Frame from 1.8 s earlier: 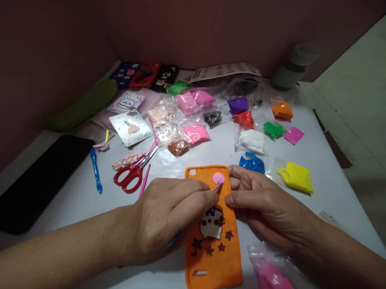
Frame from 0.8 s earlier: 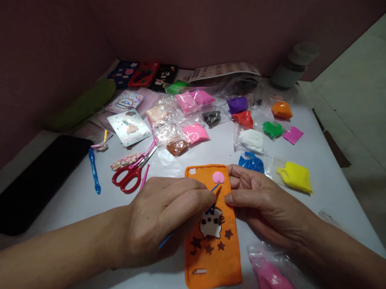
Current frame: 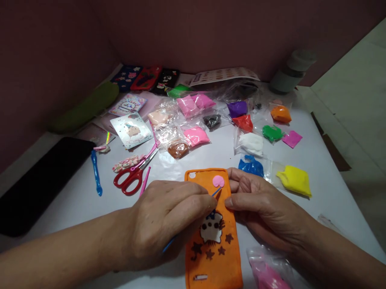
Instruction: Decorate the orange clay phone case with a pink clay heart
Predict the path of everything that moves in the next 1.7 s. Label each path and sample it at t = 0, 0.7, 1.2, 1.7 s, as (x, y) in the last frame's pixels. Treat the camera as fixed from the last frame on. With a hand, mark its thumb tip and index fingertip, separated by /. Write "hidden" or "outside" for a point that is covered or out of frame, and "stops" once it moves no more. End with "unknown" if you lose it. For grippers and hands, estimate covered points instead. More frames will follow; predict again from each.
blue plastic sculpting knife: (193, 218) (173, 180) (175, 173) (190, 163)
left hand: (202, 211)/(222, 209) (192, 180)/(203, 176) (191, 174)/(201, 169) (188, 169)/(197, 170)
right hand: (228, 212)/(220, 184) (220, 194)/(211, 179) (224, 206)/(209, 174) (228, 204)/(212, 178)

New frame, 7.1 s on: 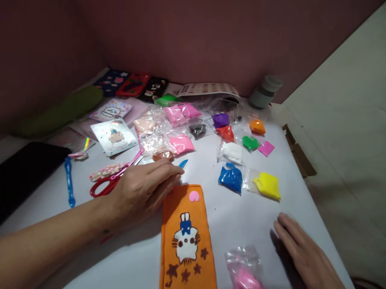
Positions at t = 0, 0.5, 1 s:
blue plastic sculpting knife: (181, 166) (179, 170) (176, 174)
bag of light pink clay: (245, 273) (245, 273) outside
right hand: (282, 272)/(277, 231) (258, 282)/(260, 234) outside/(255, 278)

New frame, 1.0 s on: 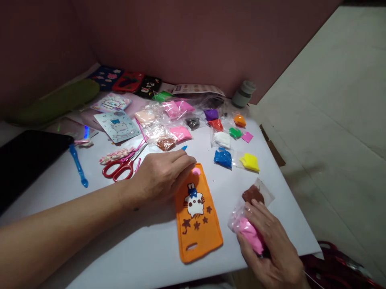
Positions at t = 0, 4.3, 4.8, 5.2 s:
blue plastic sculpting knife: (183, 149) (178, 158) stops
bag of light pink clay: (249, 231) hidden hidden (258, 259)

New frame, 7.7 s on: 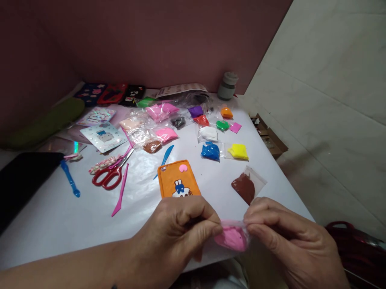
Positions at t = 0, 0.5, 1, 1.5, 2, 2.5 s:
bag of light pink clay: (232, 237) (235, 251) (232, 256) (233, 253) (230, 258) (242, 264)
left hand: (218, 221)/(211, 244) (222, 234)/(216, 262) (220, 234)/(220, 258) (229, 230)/(222, 248) (220, 237)/(218, 260) (221, 243)/(223, 267)
right hand: (245, 223)/(251, 239) (241, 240)/(236, 243) (232, 232)/(230, 246) (239, 227)/(245, 246) (237, 228)/(241, 248) (241, 250)/(245, 263)

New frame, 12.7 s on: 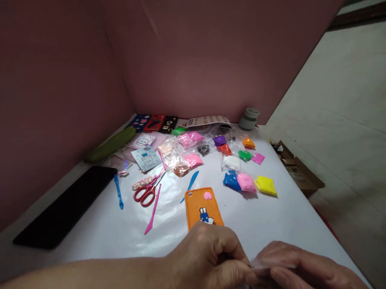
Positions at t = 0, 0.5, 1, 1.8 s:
bag of brown clay: (265, 271) (261, 287) (262, 277) (269, 229)
left hand: (258, 277)/(240, 285) (254, 283)/outside (249, 265)/(237, 275) (184, 178)/(178, 194)

